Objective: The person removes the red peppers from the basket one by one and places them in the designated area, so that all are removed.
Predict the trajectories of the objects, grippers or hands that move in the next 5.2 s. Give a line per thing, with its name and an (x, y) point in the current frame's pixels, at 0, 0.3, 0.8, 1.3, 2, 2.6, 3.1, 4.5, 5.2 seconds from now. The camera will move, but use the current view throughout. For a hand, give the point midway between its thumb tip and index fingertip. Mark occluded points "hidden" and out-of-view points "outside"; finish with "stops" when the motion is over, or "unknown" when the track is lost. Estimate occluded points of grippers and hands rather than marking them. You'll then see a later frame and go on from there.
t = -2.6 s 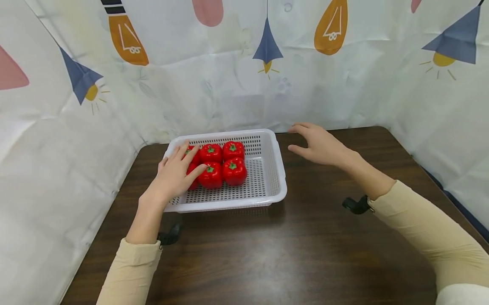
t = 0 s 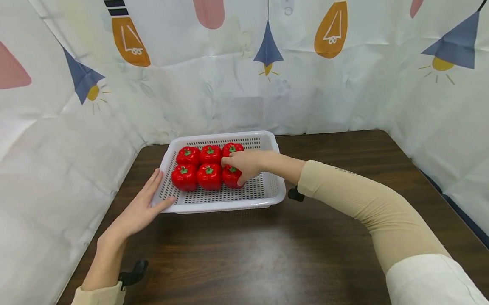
red bell pepper: (233, 175) (237, 175) (247, 173) (262, 158) (295, 139) (305, 144) (301, 152) (291, 157) (291, 157)
right hand: (221, 177) (225, 177) (237, 176) (251, 160) (287, 138) (298, 142) (295, 149) (285, 155) (281, 137)

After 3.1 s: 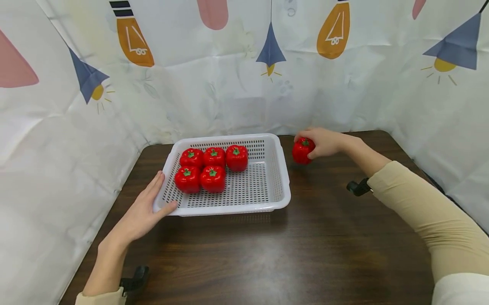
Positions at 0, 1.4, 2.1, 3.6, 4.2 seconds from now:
red bell pepper: (304, 151) (294, 155) stops
right hand: (297, 149) (287, 155) (283, 137) (230, 146) (221, 152)

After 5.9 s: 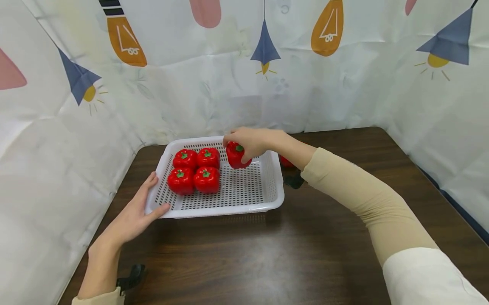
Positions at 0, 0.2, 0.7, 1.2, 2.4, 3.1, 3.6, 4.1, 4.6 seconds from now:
red bell pepper: (238, 155) (243, 152) (259, 145) (280, 138) (320, 139) (322, 151) (316, 152) stops
right hand: (225, 156) (231, 154) (249, 147) (270, 139) (312, 137) (314, 150) (309, 151) stops

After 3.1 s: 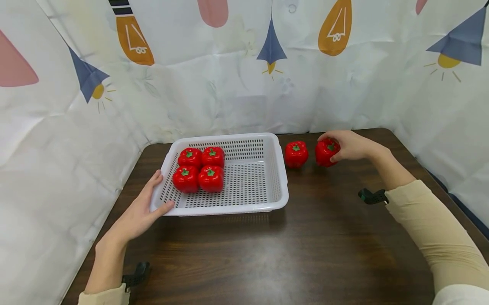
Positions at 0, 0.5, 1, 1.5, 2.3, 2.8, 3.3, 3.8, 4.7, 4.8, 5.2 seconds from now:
right hand: (320, 150) (315, 152) (311, 151) (311, 150) (282, 131) (255, 135) (230, 146) (211, 162) (203, 178) (202, 179) (201, 184)

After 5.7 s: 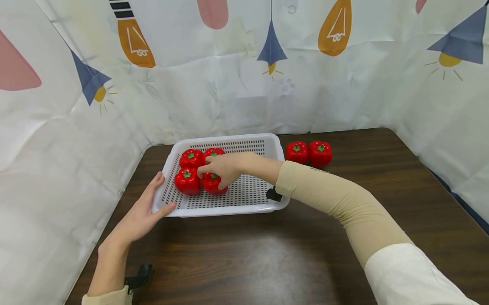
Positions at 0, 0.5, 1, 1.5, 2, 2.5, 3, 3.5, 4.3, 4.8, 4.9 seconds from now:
red bell pepper: (214, 181) (216, 182) (224, 171) (239, 161) (265, 147) (293, 139) (316, 137) (339, 134) (353, 146) (346, 150) (344, 151)
right hand: (202, 187) (203, 186) (212, 176) (227, 165) (255, 150) (281, 139) (308, 135) (330, 132) (346, 145) (342, 150) (340, 150)

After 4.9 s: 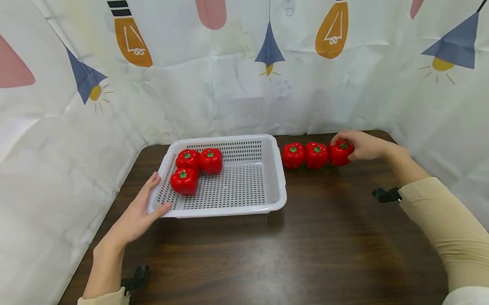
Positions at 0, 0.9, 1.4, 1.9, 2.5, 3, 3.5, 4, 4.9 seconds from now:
right hand: (337, 152) (327, 144) (284, 131) (235, 141) (209, 144) (200, 152) (200, 157) (198, 161) (198, 162)

